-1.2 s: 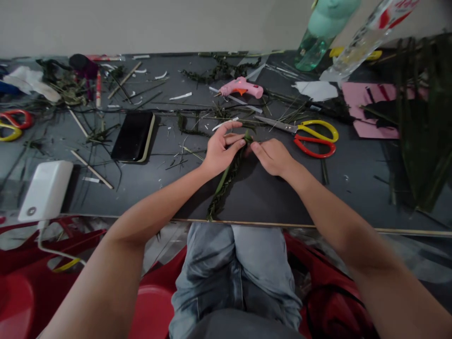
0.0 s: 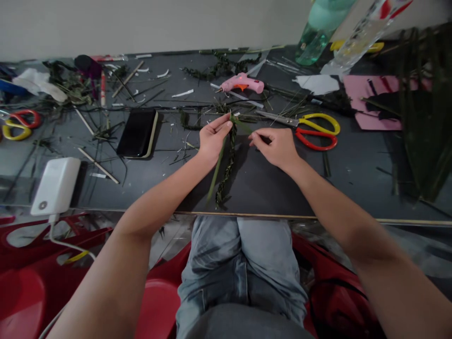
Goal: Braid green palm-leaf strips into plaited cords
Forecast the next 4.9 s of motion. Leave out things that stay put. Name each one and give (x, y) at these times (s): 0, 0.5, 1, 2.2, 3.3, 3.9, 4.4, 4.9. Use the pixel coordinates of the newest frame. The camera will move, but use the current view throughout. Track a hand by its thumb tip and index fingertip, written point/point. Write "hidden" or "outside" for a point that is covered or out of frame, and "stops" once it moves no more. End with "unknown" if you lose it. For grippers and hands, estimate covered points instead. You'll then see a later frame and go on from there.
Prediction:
braided green palm-leaf cord: (230, 163) (234, 174) (235, 174) (234, 174) (232, 172) (233, 169) stops
left hand: (234, 124)/(232, 116) (253, 137)/(248, 125) (251, 139)/(250, 128) (252, 137)/(249, 127) (246, 128)/(245, 127) (247, 128)/(246, 124) (249, 130)/(250, 123) (250, 129)/(252, 126)
right hand: (251, 135)/(249, 145) (246, 134)/(247, 130) (246, 132)/(247, 128) (245, 131)/(248, 129) (241, 139)/(253, 145) (241, 137)/(246, 142) (246, 133)/(250, 138) (247, 135)/(251, 140)

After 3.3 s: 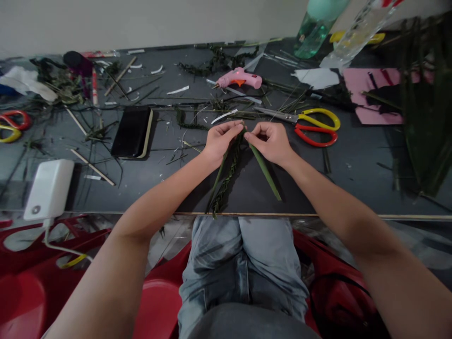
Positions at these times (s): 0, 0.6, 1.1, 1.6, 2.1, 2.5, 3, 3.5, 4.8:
left hand: (244, 124)/(243, 123) (245, 124)/(244, 120) (248, 127)/(249, 119) (248, 125)/(250, 122) (248, 128)/(248, 125) (247, 130)/(245, 127) (247, 130)/(245, 128) (247, 124)/(249, 123) (254, 119)/(252, 122)
right hand: (239, 136)/(252, 142) (239, 134)/(244, 139) (244, 130)/(249, 135) (245, 131)/(250, 137) (245, 132)/(249, 139) (245, 134)/(249, 143) (246, 138)/(252, 144) (243, 135)/(249, 139) (253, 129)/(256, 138)

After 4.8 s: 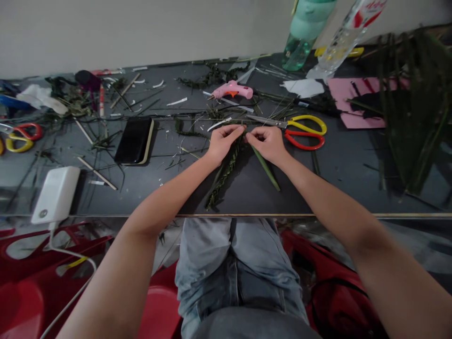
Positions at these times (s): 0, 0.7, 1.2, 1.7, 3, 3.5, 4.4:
braided green palm-leaf cord: (228, 168) (226, 173) (225, 170) (230, 175) (241, 168) (234, 172) (247, 173)
left hand: (245, 126)/(244, 129) (244, 130)/(242, 130) (242, 128)/(244, 126) (243, 136)/(248, 119) (241, 155)/(260, 147) (256, 146)/(251, 145) (247, 139)/(247, 132)
right hand: (245, 135)/(248, 143) (241, 143)/(251, 149) (249, 126)/(247, 140) (247, 139)/(238, 138) (255, 122)/(261, 134) (248, 132)/(247, 136) (252, 123)/(249, 127)

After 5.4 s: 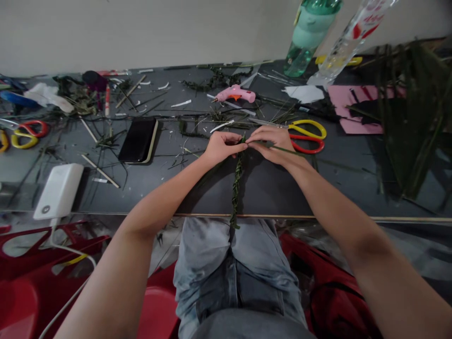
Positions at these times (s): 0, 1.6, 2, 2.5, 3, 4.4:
thin metal wire: hidden (264, 118) (259, 112) (262, 112) (260, 110) (258, 107)
left hand: (249, 147)/(245, 147) (251, 155)/(252, 146) (252, 154)/(255, 140) (254, 154)/(256, 141) (255, 155)/(258, 142) (252, 151)/(254, 137)
right hand: (249, 145)/(246, 146) (257, 112)/(267, 117) (253, 94)/(255, 112) (267, 94)/(256, 110) (259, 97)/(254, 114) (255, 99)/(254, 103)

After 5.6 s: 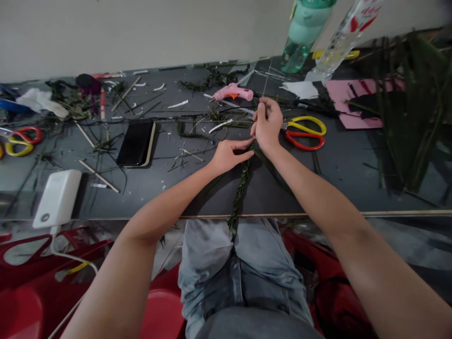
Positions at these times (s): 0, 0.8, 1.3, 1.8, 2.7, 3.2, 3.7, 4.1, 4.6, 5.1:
braided green palm-leaf cord: (241, 188) (212, 142) (202, 150) stops
pink hot glue gun: (233, 92) (233, 92) (233, 92) (232, 89) (250, 109) (260, 122) (261, 123) (261, 123) (262, 124) (265, 121)
thin metal wire: (263, 97) (271, 119) (267, 129) (264, 131) hidden hidden hidden hidden hidden hidden
left hand: (252, 153)/(254, 139) (229, 110)/(234, 99) (232, 151)/(239, 148) (232, 153)/(236, 150) stops
right hand: (257, 95)/(254, 100) (275, 106)/(280, 108) (267, 110)/(268, 116) (233, 98)/(245, 92) unknown

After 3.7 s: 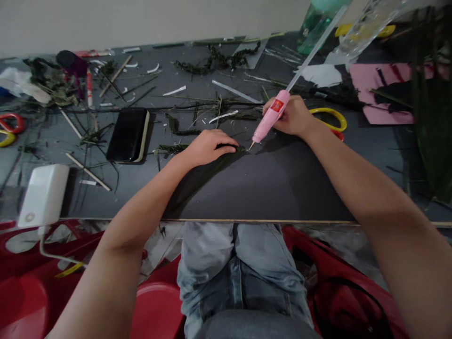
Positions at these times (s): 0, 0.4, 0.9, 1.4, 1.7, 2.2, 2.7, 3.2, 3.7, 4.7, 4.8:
pink hot glue gun: (272, 115) (272, 115) (272, 117) (277, 113) (280, 110) (276, 113) (277, 114) (277, 113) (280, 111) (250, 75) (250, 75)
right hand: (262, 123)/(263, 120) (261, 124)/(259, 118) (263, 124)/(261, 118) (260, 121)/(264, 114) (263, 118)/(263, 113) (262, 119)/(259, 111) (260, 118)/(257, 108) (260, 117)/(258, 104) (261, 117)/(262, 96) (273, 127)/(269, 131) (272, 126)/(264, 129)

